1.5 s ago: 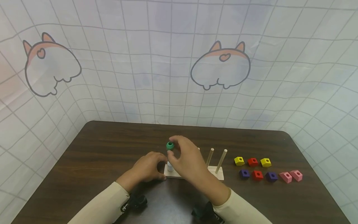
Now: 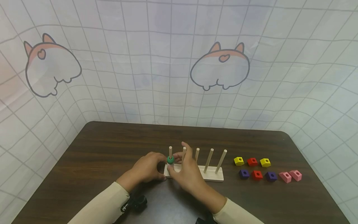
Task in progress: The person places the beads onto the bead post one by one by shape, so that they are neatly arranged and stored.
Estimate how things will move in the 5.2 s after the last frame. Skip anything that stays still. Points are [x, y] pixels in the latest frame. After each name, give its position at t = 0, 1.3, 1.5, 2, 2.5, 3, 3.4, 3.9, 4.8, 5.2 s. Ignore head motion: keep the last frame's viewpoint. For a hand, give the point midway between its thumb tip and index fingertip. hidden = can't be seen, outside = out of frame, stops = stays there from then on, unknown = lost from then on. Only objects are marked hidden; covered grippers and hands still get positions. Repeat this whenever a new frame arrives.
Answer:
purple square bead: [244, 174] [244, 174] [244, 174] [245, 174] [245, 174] [242, 171] [238, 163] [235, 153] [224, 142] [215, 141]
right hand: [175, 152] [205, 179] [213, 179] [235, 173] [240, 172] [238, 170] [235, 162] [233, 153] [222, 143] [214, 142]

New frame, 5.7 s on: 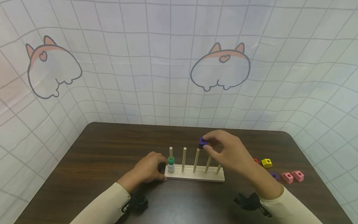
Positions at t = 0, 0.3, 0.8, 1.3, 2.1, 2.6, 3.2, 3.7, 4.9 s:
purple square bead: [203, 143] [197, 144] [189, 145] [185, 146] [184, 157] [184, 164] [183, 168] stops
right hand: [203, 144] [197, 144] [189, 144] [185, 144] [189, 146] [189, 152] [188, 156] [189, 160] [227, 173]

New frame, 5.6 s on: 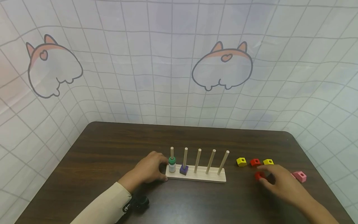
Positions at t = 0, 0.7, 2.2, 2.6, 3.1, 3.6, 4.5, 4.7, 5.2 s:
red square bead: [260, 176] [258, 176] [241, 153] [236, 149] [229, 147] [220, 146] [204, 146] [202, 146] [196, 146]
right hand: [254, 172] [254, 175] [238, 151] [234, 147] [227, 145] [218, 144] [204, 144] [201, 145] [195, 145]

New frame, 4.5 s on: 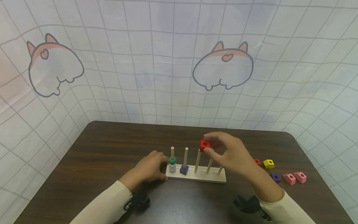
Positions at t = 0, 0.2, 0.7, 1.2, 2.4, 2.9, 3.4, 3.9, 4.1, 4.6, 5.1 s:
red square bead: [205, 146] [202, 146] [196, 146] [189, 146] [185, 161] [185, 166] stops
right hand: [204, 144] [201, 145] [195, 145] [188, 144] [192, 149] [190, 154] [194, 168] [208, 177] [217, 177] [246, 171] [266, 173]

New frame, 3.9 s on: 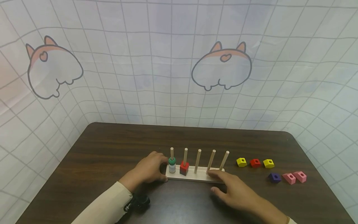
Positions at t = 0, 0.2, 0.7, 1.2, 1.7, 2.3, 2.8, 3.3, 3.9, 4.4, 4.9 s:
purple square bead: [275, 178] [275, 178] [275, 178] [275, 178] [274, 178] [266, 178] [251, 170] [244, 160] [241, 150] [233, 146] [223, 148]
right hand: [208, 177] [217, 177] [245, 171] [266, 173] [270, 176] [260, 176] [247, 168] [241, 159] [238, 150] [230, 146] [221, 147]

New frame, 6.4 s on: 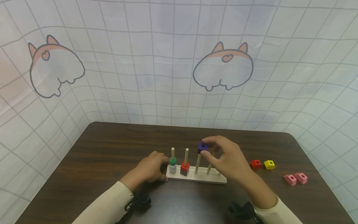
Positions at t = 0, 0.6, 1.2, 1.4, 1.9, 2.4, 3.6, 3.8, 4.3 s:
purple square bead: [203, 148] [192, 147] [187, 148] [187, 152] [186, 160] [185, 164] stops
right hand: [202, 147] [191, 146] [187, 146] [187, 147] [191, 150] [190, 154] [211, 177] [216, 178] [232, 166]

